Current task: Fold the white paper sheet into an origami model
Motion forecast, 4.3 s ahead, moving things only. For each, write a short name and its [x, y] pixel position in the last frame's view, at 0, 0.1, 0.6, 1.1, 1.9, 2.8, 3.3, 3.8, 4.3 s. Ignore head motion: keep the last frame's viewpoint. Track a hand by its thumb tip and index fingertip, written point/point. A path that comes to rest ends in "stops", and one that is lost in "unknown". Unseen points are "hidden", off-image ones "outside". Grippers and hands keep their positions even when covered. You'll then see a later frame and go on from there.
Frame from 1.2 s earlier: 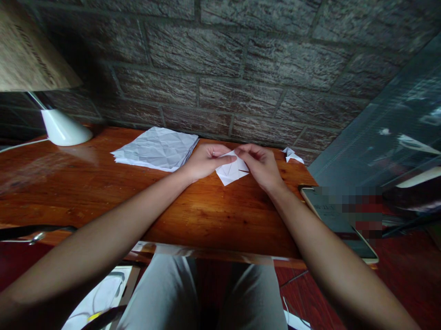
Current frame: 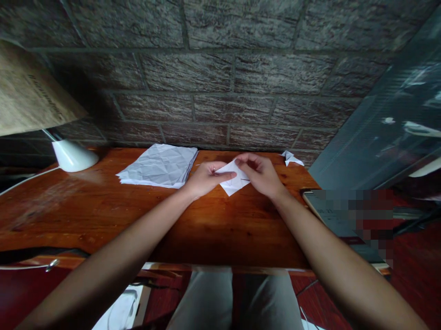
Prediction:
white folded origami paper: [233, 178] [234, 177] [224, 162] [230, 161] [230, 159] [220, 156] [230, 161] stops
left hand: [239, 174]/[236, 174] [240, 174]/[237, 173] [229, 160]/[227, 159] [232, 170]/[229, 162] [231, 165]/[228, 159] [220, 156]/[216, 159] [230, 161]/[223, 168] [229, 162]/[221, 172] [233, 168]/[226, 166]
right hand: [234, 162]/[233, 163] [235, 160]/[234, 161] [227, 170]/[232, 154] [229, 166]/[236, 152] [229, 165]/[232, 159] [217, 162]/[222, 154] [228, 163]/[229, 161] stops

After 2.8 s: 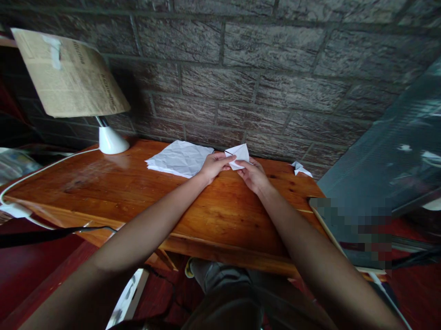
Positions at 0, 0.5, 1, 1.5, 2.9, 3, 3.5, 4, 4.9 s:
white folded origami paper: [237, 157] [246, 162] [246, 163] [246, 161] [248, 162] [250, 160] [248, 162] [246, 163] [243, 159]
left hand: [239, 156]/[233, 159] [246, 161]/[239, 168] [245, 163]/[236, 171] [249, 168]/[242, 166] [246, 168]/[242, 158] [245, 168]/[241, 156] [245, 166]/[239, 156] [246, 168]/[243, 159] [245, 161]/[239, 157]
right hand: [235, 161]/[238, 156] [244, 163]/[244, 163] [246, 162]/[243, 164] [246, 162]/[243, 163] [246, 165]/[246, 161] [247, 164]/[247, 161] [246, 165]/[244, 162] [246, 164]/[243, 163] [250, 161]/[248, 159]

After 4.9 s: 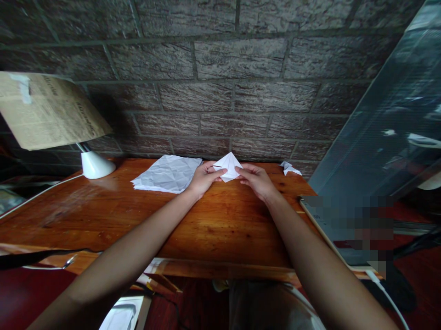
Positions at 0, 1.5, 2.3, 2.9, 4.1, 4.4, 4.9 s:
white folded origami paper: [228, 167] [230, 170] [225, 173] [226, 174] [224, 173] [223, 173] [226, 181]

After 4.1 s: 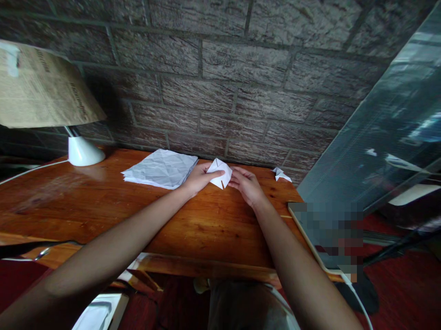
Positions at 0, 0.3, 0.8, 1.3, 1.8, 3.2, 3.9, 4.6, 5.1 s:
white folded origami paper: [220, 173] [218, 173] [221, 180] [222, 183] [222, 184] [223, 182] [223, 181] [223, 177] [224, 176]

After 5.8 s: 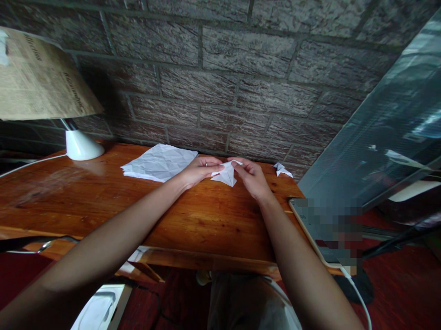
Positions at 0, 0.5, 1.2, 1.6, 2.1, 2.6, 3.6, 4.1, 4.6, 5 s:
right hand: [230, 162]/[226, 161] [227, 164]/[223, 165] [229, 163]/[226, 165] [227, 164]/[226, 166] [228, 164]/[227, 165] [227, 166]/[227, 169] [220, 172]/[222, 164] [221, 169]/[236, 153] [220, 173]/[228, 155] [225, 168]/[232, 155]

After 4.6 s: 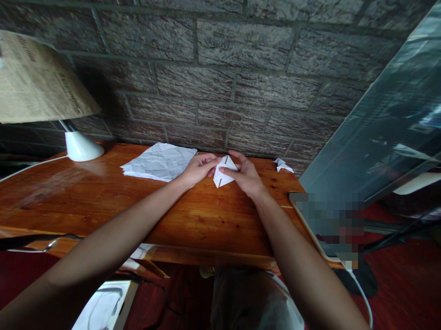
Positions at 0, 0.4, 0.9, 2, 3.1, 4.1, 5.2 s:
left hand: [224, 158]/[218, 168] [225, 170]/[224, 164] [226, 170]/[225, 167] [226, 162]/[217, 172] [228, 165]/[218, 175] [226, 157]/[224, 167] [227, 165]/[224, 160]
right hand: [219, 169]/[227, 151] [224, 165]/[231, 151] [226, 161]/[231, 153] [229, 161]/[233, 154] [226, 162]/[228, 166] [225, 161]/[225, 160] [225, 163]/[227, 158]

